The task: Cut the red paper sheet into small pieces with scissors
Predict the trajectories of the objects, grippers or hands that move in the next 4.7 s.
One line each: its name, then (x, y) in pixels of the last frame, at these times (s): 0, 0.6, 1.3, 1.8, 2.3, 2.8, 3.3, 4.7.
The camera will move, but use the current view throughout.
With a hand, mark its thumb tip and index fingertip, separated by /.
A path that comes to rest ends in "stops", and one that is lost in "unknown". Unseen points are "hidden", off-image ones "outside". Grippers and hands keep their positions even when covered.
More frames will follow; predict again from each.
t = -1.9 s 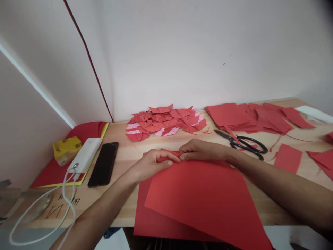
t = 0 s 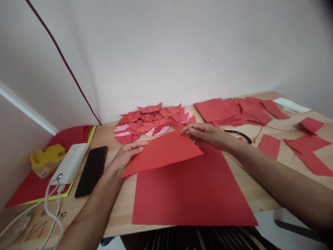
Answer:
small red paper sheet: (164, 151) (159, 144) (152, 143) (173, 157) (177, 169) (176, 158) (184, 171) (186, 164)
left hand: (147, 149)/(148, 143) (142, 148)/(145, 141) (142, 148)/(146, 142) (153, 152)/(155, 147) (151, 160)/(155, 158) (203, 176)/(209, 150) (199, 160)/(198, 143) (159, 173)/(159, 151)
right hand: (189, 130)/(182, 134) (190, 134)/(180, 133) (185, 120)/(176, 126) (205, 133)/(198, 143) (204, 159)/(203, 163) (208, 157)/(210, 163) stops

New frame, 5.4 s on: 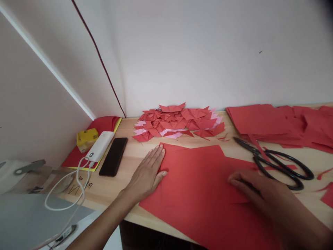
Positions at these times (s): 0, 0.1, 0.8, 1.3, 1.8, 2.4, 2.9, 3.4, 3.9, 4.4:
small red paper sheet: (200, 177) (197, 179) (191, 182) (188, 178) (190, 181) (193, 180) (192, 180) (191, 179) (196, 136) (193, 138)
left hand: (165, 173)/(166, 151) (166, 177)/(168, 154) (171, 188)/(176, 167) (171, 187)/(177, 166) (170, 187)/(177, 167) (171, 187)/(178, 167) (170, 188)/(176, 167) (167, 185)/(165, 155) (156, 148)/(165, 136) (178, 143)/(184, 133)
right hand: (231, 179)/(230, 186) (231, 180)/(231, 186) (174, 193)/(169, 166) (201, 173)/(196, 149) (208, 170)/(206, 146) (214, 203)/(216, 173) (204, 155)/(199, 147) (207, 151)/(215, 154) (223, 130)/(229, 137) (220, 131)/(218, 140)

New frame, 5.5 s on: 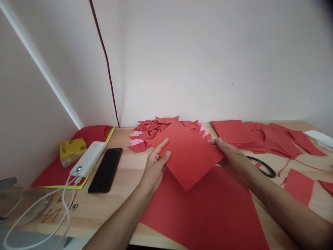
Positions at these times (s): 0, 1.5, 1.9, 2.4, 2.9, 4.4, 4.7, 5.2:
small red paper sheet: (186, 153) (175, 141) (173, 143) (167, 139) (168, 139) (167, 139) (166, 140) (172, 143)
black-handled scissors: (253, 165) (332, 160) (268, 171) (233, 171) (229, 167) (226, 170) stops
left hand: (171, 151)/(167, 139) (158, 144)/(153, 130) (158, 143)/(152, 130) (153, 140)/(148, 128) (155, 140)/(149, 128) (157, 142)/(149, 127) (155, 142)/(146, 127) (162, 145)/(153, 129)
right hand: (218, 138)/(208, 147) (311, 156)/outside (312, 163)/(236, 181) (243, 154)/(209, 196) (240, 153)/(207, 193) (228, 157)/(221, 193) (224, 159)/(217, 194) (232, 156)/(212, 191)

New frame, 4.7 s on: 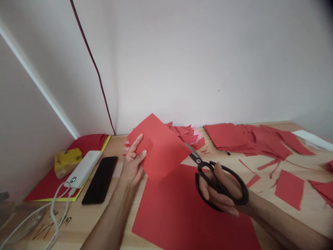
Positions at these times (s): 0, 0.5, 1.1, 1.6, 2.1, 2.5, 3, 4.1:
small red paper sheet: (158, 147) (164, 150) (161, 149) (164, 151) (165, 150) (165, 151) (166, 151) (170, 155)
left hand: (147, 149)/(139, 135) (153, 153)/(146, 136) (151, 152)/(144, 136) (153, 154)/(146, 136) (152, 155)/(145, 137) (153, 155)/(145, 136) (154, 156)/(147, 137) (157, 159)/(152, 140)
right hand: (211, 164)/(206, 200) (218, 161)/(201, 198) (211, 162)/(206, 198) (215, 161)/(201, 199) (215, 161)/(204, 202) (212, 163)/(203, 201) (217, 163)/(200, 199) (216, 159)/(196, 196)

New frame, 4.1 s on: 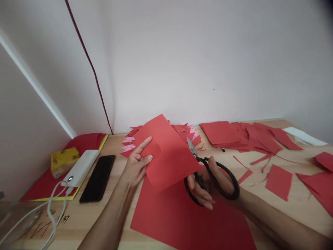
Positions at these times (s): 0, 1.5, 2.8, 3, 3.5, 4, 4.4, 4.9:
small red paper sheet: (166, 152) (169, 154) (166, 153) (166, 153) (170, 157) (171, 157) stops
black-handled scissors: (205, 169) (206, 167) (199, 156) (199, 156) (201, 155) stops
left hand: (153, 156)/(149, 138) (157, 158)/(153, 139) (154, 159)/(151, 137) (153, 158)/(150, 138) (157, 162)/(157, 143) (156, 161)/(157, 143) (159, 164)/(160, 145) (160, 163)/(160, 145)
right hand: (210, 155)/(191, 190) (208, 155)/(194, 187) (198, 143)/(203, 181) (196, 144)/(206, 180) (202, 144)/(193, 178) (199, 145)/(197, 178) (203, 142)/(193, 174) (199, 144)/(202, 176)

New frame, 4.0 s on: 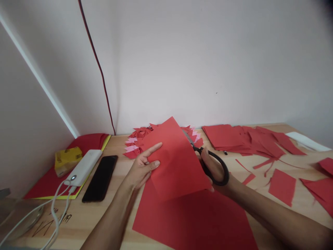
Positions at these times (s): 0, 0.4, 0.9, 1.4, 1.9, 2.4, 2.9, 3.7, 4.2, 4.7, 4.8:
small red paper sheet: (174, 158) (173, 159) (175, 160) (175, 162) (174, 162) (177, 163) (175, 164) (177, 165) stops
black-handled scissors: (204, 157) (205, 156) (205, 156) (206, 154) (205, 155) (206, 153) (205, 153) (205, 152) (205, 152) (204, 149) (204, 149)
left hand: (160, 162)/(160, 144) (163, 165)/(163, 146) (163, 165)/(163, 147) (165, 167)/(165, 150) (165, 167)/(166, 150) stops
right hand: (203, 148)/(200, 180) (206, 145)/(197, 176) (203, 147)/(206, 178) (206, 144)/(202, 179) (207, 146)/(203, 180) (205, 144)/(203, 178) (207, 143)/(203, 178) (207, 142)/(201, 175) (205, 142)/(208, 175) (208, 137)/(202, 172) (209, 137)/(204, 172)

